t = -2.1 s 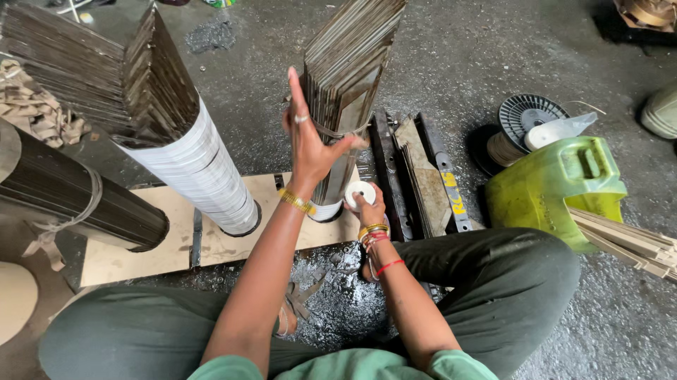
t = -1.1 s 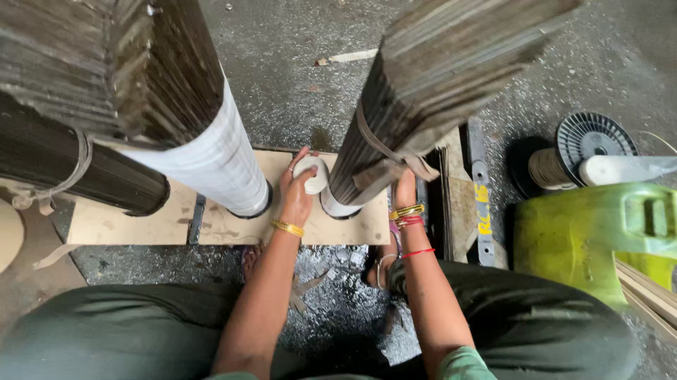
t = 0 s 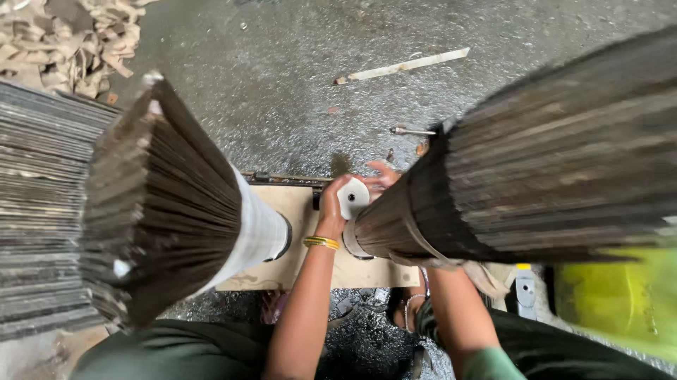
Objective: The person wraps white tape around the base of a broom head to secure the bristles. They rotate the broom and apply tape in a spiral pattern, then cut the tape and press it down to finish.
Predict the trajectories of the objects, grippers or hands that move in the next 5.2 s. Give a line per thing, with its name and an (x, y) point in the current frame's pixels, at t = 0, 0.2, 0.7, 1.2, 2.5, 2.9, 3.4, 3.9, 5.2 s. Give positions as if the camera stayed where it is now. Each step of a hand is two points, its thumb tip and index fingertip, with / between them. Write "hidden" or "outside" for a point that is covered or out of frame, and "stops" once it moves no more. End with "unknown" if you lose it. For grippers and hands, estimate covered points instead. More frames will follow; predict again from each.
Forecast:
white tape roll: (352, 197) (351, 189) (412, 266) (330, 229) (353, 189) (365, 227) (382, 282) (341, 223) hidden
left hand: (344, 175)/(354, 174) (345, 168)/(352, 168) (381, 270)/(379, 267) (336, 224)/(334, 217) (343, 171)/(354, 166) (330, 180)/(336, 172) (390, 279)/(388, 271) (341, 219)/(334, 191) (344, 174)/(340, 158)
right hand: (380, 182)/(377, 170) (384, 182)/(384, 166) (407, 266)/(421, 250) (443, 235)/(434, 233) (385, 174)/(385, 163) (402, 184)/(406, 171) (385, 295)/(399, 267) (421, 197)/(413, 188) (408, 171)/(413, 154)

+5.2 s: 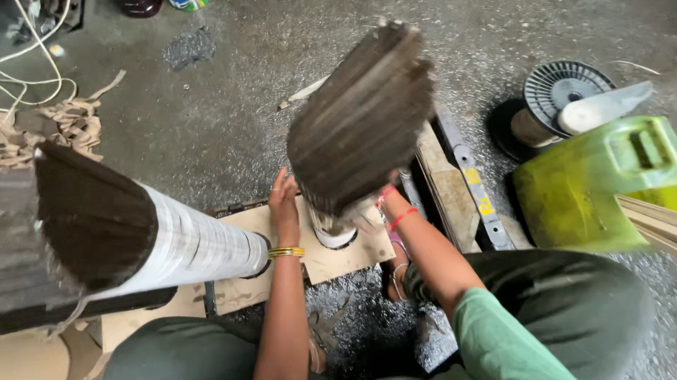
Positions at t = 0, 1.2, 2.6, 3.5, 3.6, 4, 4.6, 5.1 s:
white tape roll: hidden (289, 211) (375, 178) (293, 220) (293, 219) (301, 215) (344, 227) (381, 237)
left hand: (291, 185)/(285, 173) (288, 208)/(279, 189) (301, 229)/(303, 228) (290, 214)/(280, 193) (292, 222)/(280, 195) (293, 209)/(290, 193) (275, 172)/(288, 168) (357, 257)/(358, 253)
right hand: (355, 164)/(355, 148) (362, 186)/(359, 177) (367, 187)/(379, 164) (384, 180)/(369, 177) (372, 173)/(362, 167) (368, 199)/(363, 191) (342, 161)/(338, 147) (377, 240)/(386, 218)

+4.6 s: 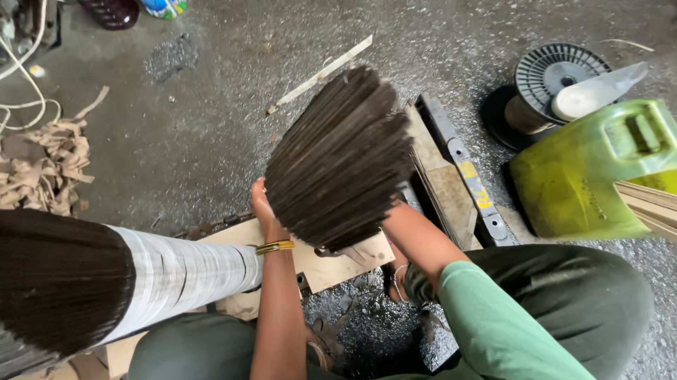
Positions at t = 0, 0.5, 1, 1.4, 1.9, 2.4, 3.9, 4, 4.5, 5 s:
white tape roll: (334, 233) (372, 240) (285, 246) (286, 233) (280, 213) (287, 199) (279, 230) (280, 227) (281, 208) (277, 203)
left hand: (263, 180)/(275, 175) (350, 262)/(352, 257) (284, 238)/(282, 229) (278, 222)/(268, 206) (280, 210)/(276, 195) (276, 184)/(282, 175) (279, 231)/(265, 199) (278, 228)/(269, 208) (274, 203)/(275, 190) (267, 179)/(280, 170)
right hand: (331, 163)/(326, 148) (369, 244)/(376, 221) (388, 216)/(378, 208) (372, 184)/(367, 170) (358, 208)/(355, 189) (360, 186)/(357, 169) (368, 165)/(355, 154) (362, 177)/(357, 161) (369, 205)/(364, 192) (339, 150)/(331, 136)

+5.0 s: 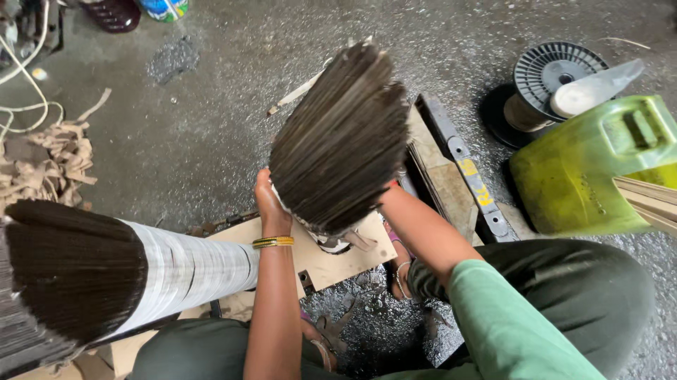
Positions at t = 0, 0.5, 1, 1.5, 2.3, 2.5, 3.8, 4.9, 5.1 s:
white tape roll: (278, 195) (380, 234) (284, 235) (280, 200) (280, 186) (380, 148) (276, 201) (384, 160) (384, 260)
left hand: (268, 171)/(280, 164) (354, 257)/(352, 245) (281, 225)/(279, 217) (273, 197)/(272, 188) (263, 159)/(270, 147) (292, 206)/(290, 201) (268, 192)/(271, 181) (300, 234)/(297, 231) (371, 264)/(377, 249)
right hand: (338, 145)/(331, 130) (375, 235)/(382, 212) (393, 203)/(392, 187) (361, 168)/(356, 154) (335, 133)/(328, 118) (361, 155)/(362, 136) (369, 156)/(356, 148) (372, 171)/(382, 145) (381, 262)/(391, 234)

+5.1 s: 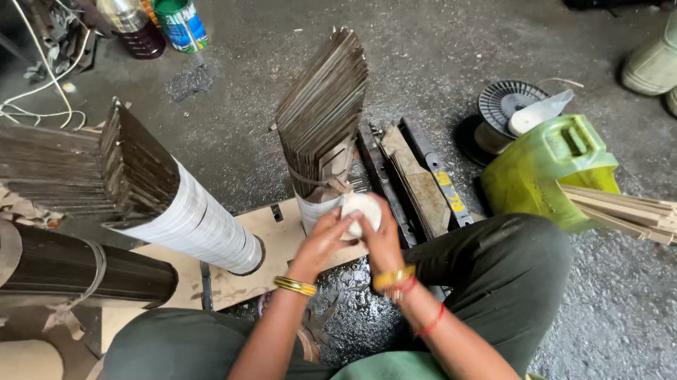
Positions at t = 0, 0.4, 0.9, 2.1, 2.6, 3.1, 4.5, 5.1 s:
white tape roll: (361, 214) (343, 233) (344, 232) (343, 234) (341, 234) (345, 234) (272, 182) (282, 158)
beige cloth tie strip: (331, 183) (341, 186) (351, 175) (325, 191) (337, 189) (340, 189) hidden hidden
left hand: (350, 217)/(356, 210) (344, 218)/(349, 214) (348, 217)/(352, 213) (343, 223)/(345, 213) (343, 219)/(350, 214) (344, 222)/(350, 216) (270, 174)/(267, 166) (278, 155)/(276, 143)
right hand: (358, 211)/(367, 192) (341, 206)/(361, 200) (417, 171)/(423, 190) (332, 198)/(340, 210) (362, 188)/(364, 190) (367, 181)/(360, 176) (356, 135)/(352, 145) (361, 158)/(352, 149)

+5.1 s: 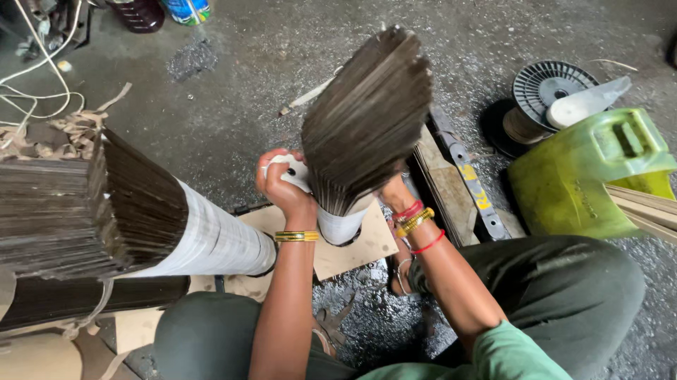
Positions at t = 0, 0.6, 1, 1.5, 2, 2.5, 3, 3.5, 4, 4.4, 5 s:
white tape roll: (290, 172) (295, 167) (325, 207) (374, 271) (284, 205) (288, 170) (292, 163) (333, 213) (384, 276) (282, 208) (280, 166)
left hand: (286, 169)/(283, 155) (291, 147)/(298, 139) (278, 149)/(284, 144) (382, 266)/(378, 254) (286, 192)/(280, 181) (274, 159)/(281, 154) (286, 144)/(292, 142) (289, 153)/(294, 153) (389, 263)/(386, 253) (275, 201)/(276, 191) (274, 163)/(262, 152)
right hand: (375, 160)/(365, 149) (372, 142)/(368, 127) (353, 128)/(352, 113) (373, 282)/(386, 246) (407, 176)/(398, 165) (377, 150)/(364, 138) (378, 149)/(369, 134) (353, 126)/(344, 115) (384, 286)/(394, 250) (405, 189)/(392, 185) (376, 138)/(368, 118)

